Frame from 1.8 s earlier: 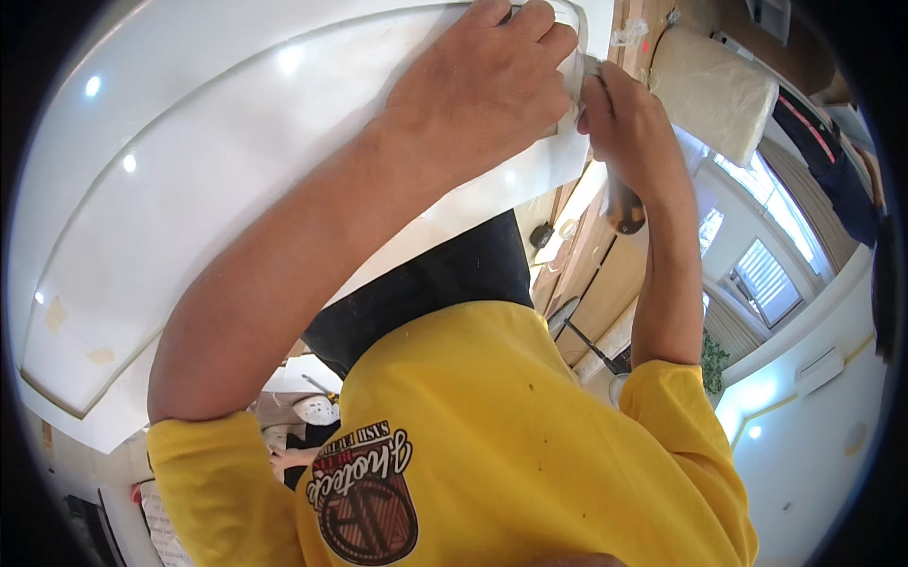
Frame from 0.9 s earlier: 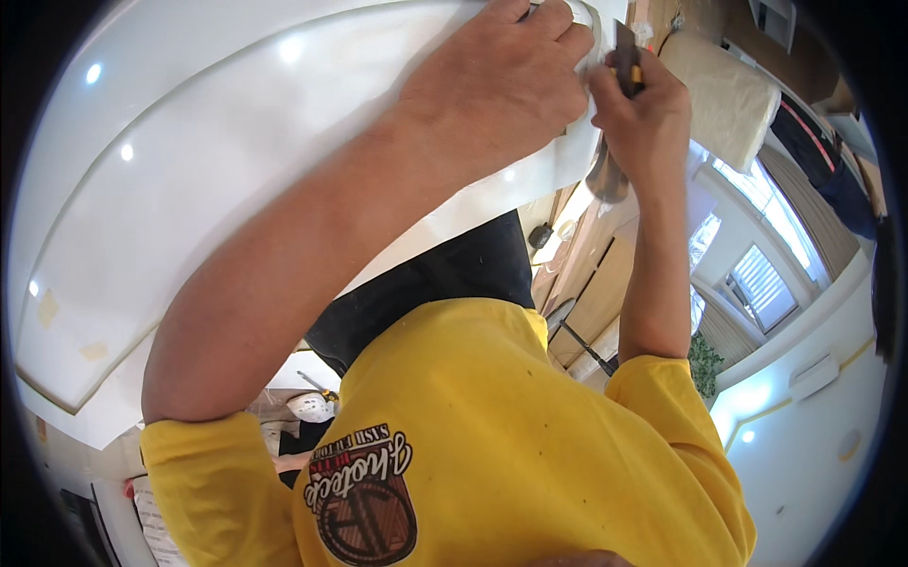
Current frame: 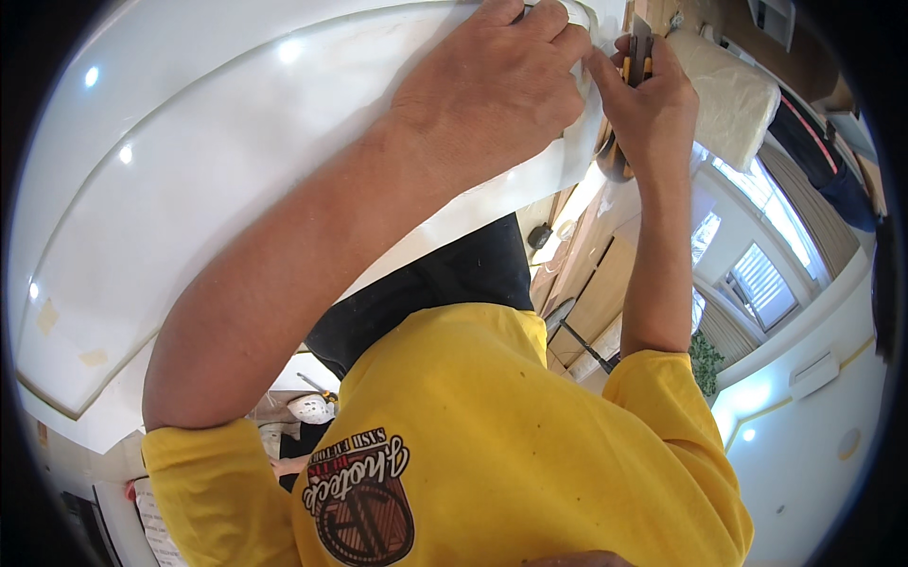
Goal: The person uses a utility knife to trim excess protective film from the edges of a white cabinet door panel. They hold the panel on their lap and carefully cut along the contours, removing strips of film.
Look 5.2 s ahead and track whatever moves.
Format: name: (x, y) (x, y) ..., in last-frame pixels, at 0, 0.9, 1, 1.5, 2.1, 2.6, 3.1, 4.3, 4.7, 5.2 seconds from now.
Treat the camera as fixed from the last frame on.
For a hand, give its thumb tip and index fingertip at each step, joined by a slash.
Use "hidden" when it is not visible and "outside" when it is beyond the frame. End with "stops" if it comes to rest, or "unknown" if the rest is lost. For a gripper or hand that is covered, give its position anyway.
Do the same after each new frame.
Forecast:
black and yellow utility knife: (637, 68) (625, 199) (625, 206) (618, 221) (617, 216) (618, 217) (611, 228) (607, 91) (620, 90) (621, 112)
left hand: (548, 101)/(531, 89) (537, 122)/(518, 110) (535, 124)/(518, 110) (537, 120)/(519, 109) (529, 118)/(518, 110) (529, 119)/(514, 109) (517, 112)/(517, 110) (530, 114)/(511, 102) (536, 115)/(518, 104) (547, 122)/(526, 108)
right hand: (592, 48)/(622, 57) (605, 104)/(603, 121) (604, 94)/(599, 112) (594, 93)/(607, 114) (589, 93)/(599, 114) (584, 90)/(593, 111) (582, 100)/(594, 117) (582, 82)/(605, 94) (583, 77)/(605, 87) (580, 101)/(602, 109)

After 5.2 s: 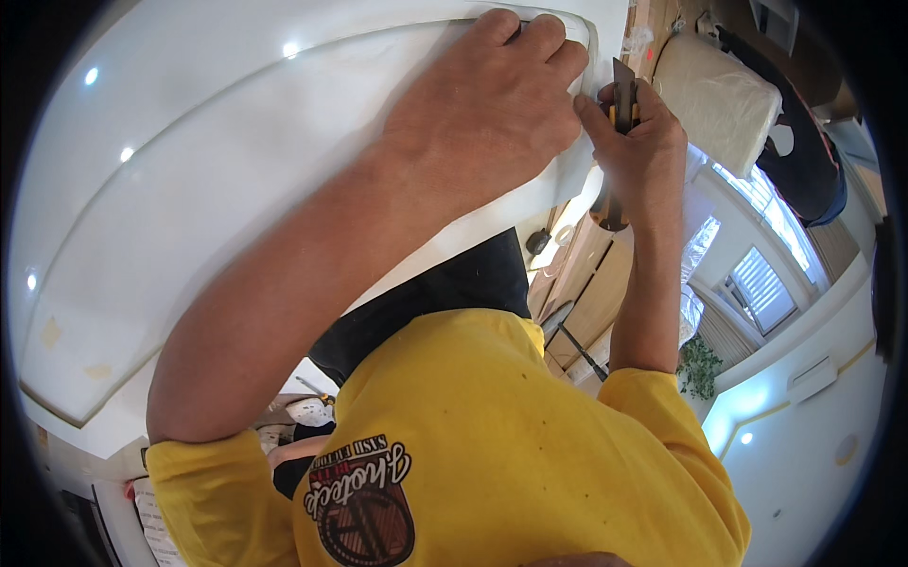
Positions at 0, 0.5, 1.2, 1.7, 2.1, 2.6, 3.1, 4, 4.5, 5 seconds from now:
black and yellow utility knife: (623, 113) (625, 234) (611, 239) (609, 249) (625, 155) (615, 244) (613, 246) (601, 261) (596, 266) (593, 271)
left hand: (549, 122)/(527, 108) (538, 125)/(513, 112) (521, 106)/(509, 109) (520, 104)/(510, 108) (531, 119)/(513, 104) (525, 118)/(505, 108) (512, 106)/(503, 110) (504, 118)/(497, 120) (497, 117)/(495, 111) (497, 112)/(501, 101)
right hand: (582, 102)/(604, 110) (602, 121)/(609, 139) (591, 111)/(599, 133) (591, 130)/(602, 147) (599, 123)/(609, 141) (591, 116)/(601, 133) (586, 124)/(596, 141) (578, 135)/(589, 151) (571, 142)/(586, 159) (571, 154)/(584, 164)

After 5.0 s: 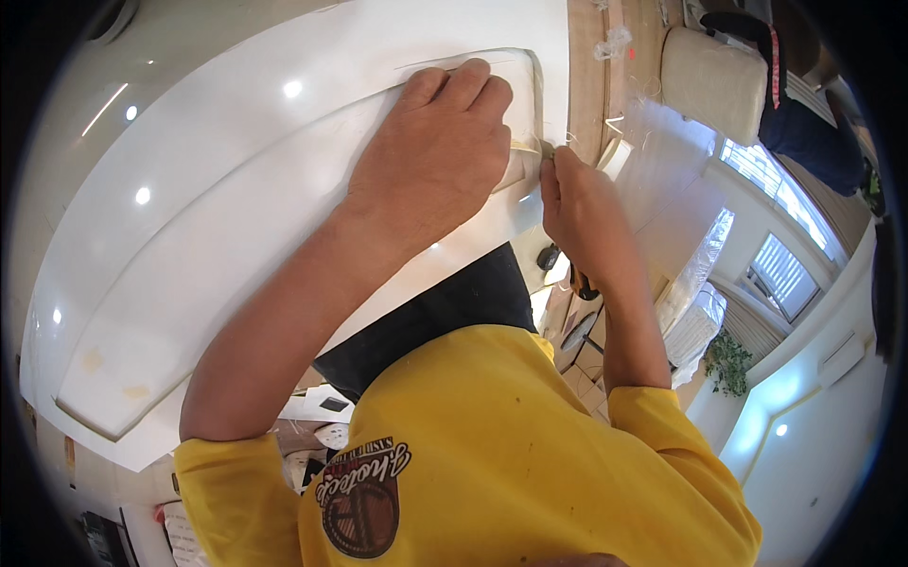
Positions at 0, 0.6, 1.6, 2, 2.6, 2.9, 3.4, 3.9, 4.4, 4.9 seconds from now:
black and yellow utility knife: (580, 278) (567, 294) (574, 98) (605, 190) (618, 199) (617, 195) (595, 100) (566, 57) (534, 54) (526, 43)
left hand: (468, 145)/(471, 134) (471, 146)/(465, 141) (472, 147)/(484, 131) (493, 154)/(478, 148) (497, 157)/(484, 156) (494, 156)/(482, 153) (496, 160)/(481, 158) (500, 158)/(485, 158) (473, 142)/(466, 129) (534, 145)/(498, 142)
right hand: (547, 171)/(560, 178) (539, 188)/(548, 191) (540, 102)/(565, 98) (569, 87)/(577, 101) (562, 97)/(574, 112) (552, 92)/(564, 114) (549, 94)/(578, 94) (550, 51)/(569, 48) (522, 42)/(527, 25) (509, 50)/(509, 23)

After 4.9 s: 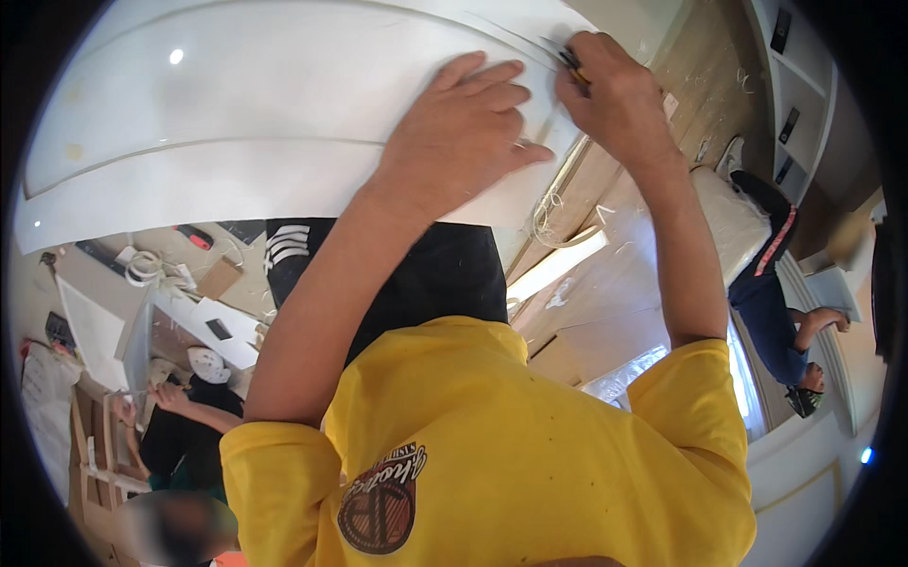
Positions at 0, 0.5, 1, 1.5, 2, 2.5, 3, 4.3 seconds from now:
black and yellow utility knife: (575, 71) (663, 117) (635, 72) (654, 175) (631, 95) (634, 91) (611, 78) (634, 196)
left hand: (531, 152)/(501, 133) (521, 123)/(512, 106) (518, 124)/(510, 106) (509, 132)/(519, 119) (530, 138)/(517, 121) (526, 140)/(514, 126) (518, 139)/(514, 124) (529, 142)/(518, 132)
right hand: (557, 69)/(570, 49) (627, 89)/(652, 85) (591, 66)/(616, 56) (622, 71)/(634, 81) (604, 83)/(612, 72) (606, 83)/(615, 76) (602, 78)/(621, 91) (604, 91)/(606, 116)

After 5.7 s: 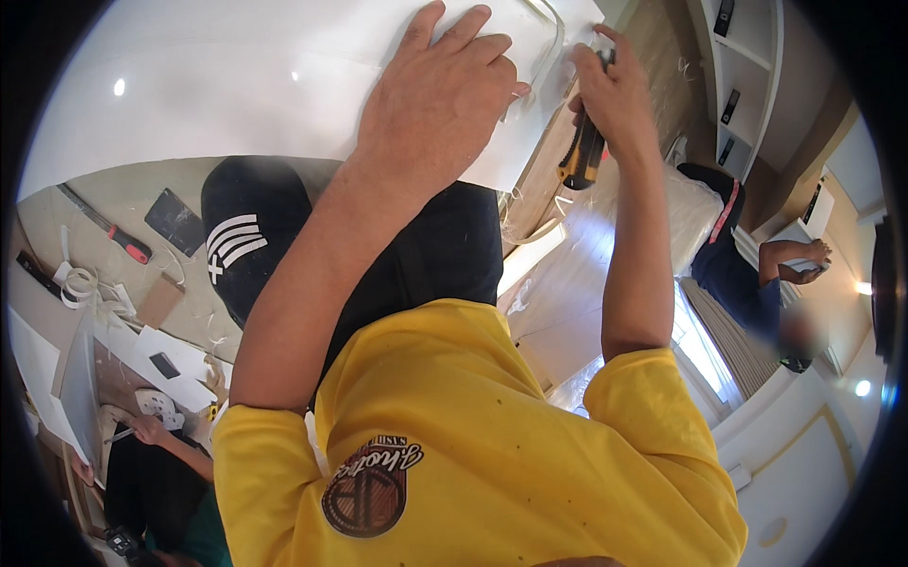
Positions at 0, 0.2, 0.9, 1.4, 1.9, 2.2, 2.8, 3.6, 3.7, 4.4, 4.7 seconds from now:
black and yellow utility knife: (586, 139) (602, 148) (596, 157) (604, 88) (610, 87) (605, 77) (580, 46) (614, 81) (607, 83) (590, 55) (590, 52)
left hand: (509, 90)/(495, 75) (501, 97)/(498, 83) (463, 81)/(471, 75) (463, 77)/(481, 68) (473, 72)/(489, 65) (484, 75)/(488, 62) (487, 72)/(488, 58) (487, 77)/(490, 65) (486, 78)/(489, 64) (496, 72)/(492, 61) (504, 69)/(498, 58)
right hand: (578, 57)/(598, 42) (602, 70)/(593, 60) (577, 70)/(571, 94) (583, 71)/(585, 88) (584, 68)/(590, 75) (582, 63)/(585, 56) (580, 55)/(589, 69) (593, 68)/(600, 81) (589, 68)/(594, 81) (581, 58)/(590, 73) (586, 59)/(597, 72)

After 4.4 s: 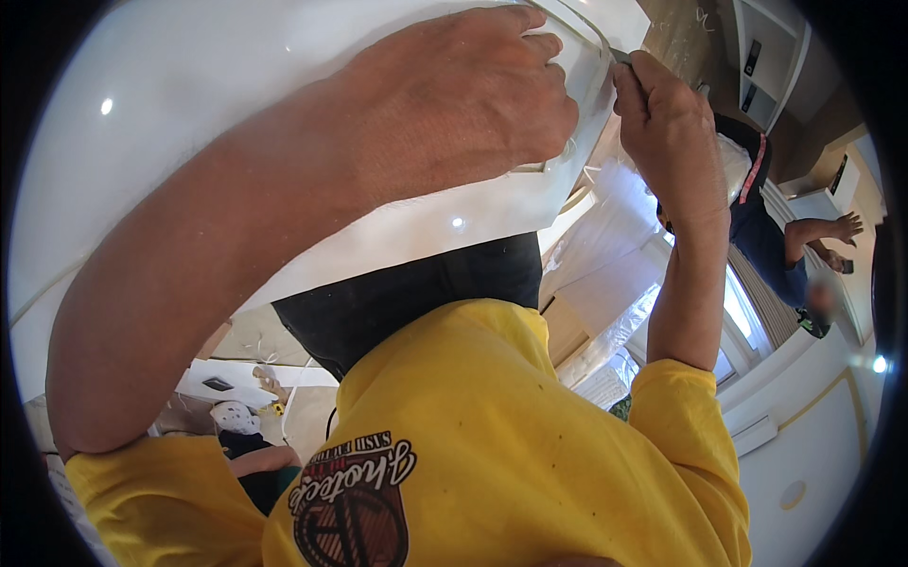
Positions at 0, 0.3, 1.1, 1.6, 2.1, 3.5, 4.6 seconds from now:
black and yellow utility knife: (627, 64) (626, 57) (661, 214) (644, 203) (637, 216) (632, 206) (682, 209)
left hand: (528, 122)/(520, 102) (537, 119)/(527, 100) (509, 114)/(519, 106) (507, 114)/(519, 105) (505, 113)/(515, 106) (510, 118)/(519, 110) (513, 117)/(521, 114)
right hand: (617, 71)/(626, 84) (622, 68)/(634, 80) (618, 72)/(622, 90) (613, 82)/(611, 104) (608, 76)/(617, 99) (608, 83)/(607, 114) (660, 109)/(652, 86)

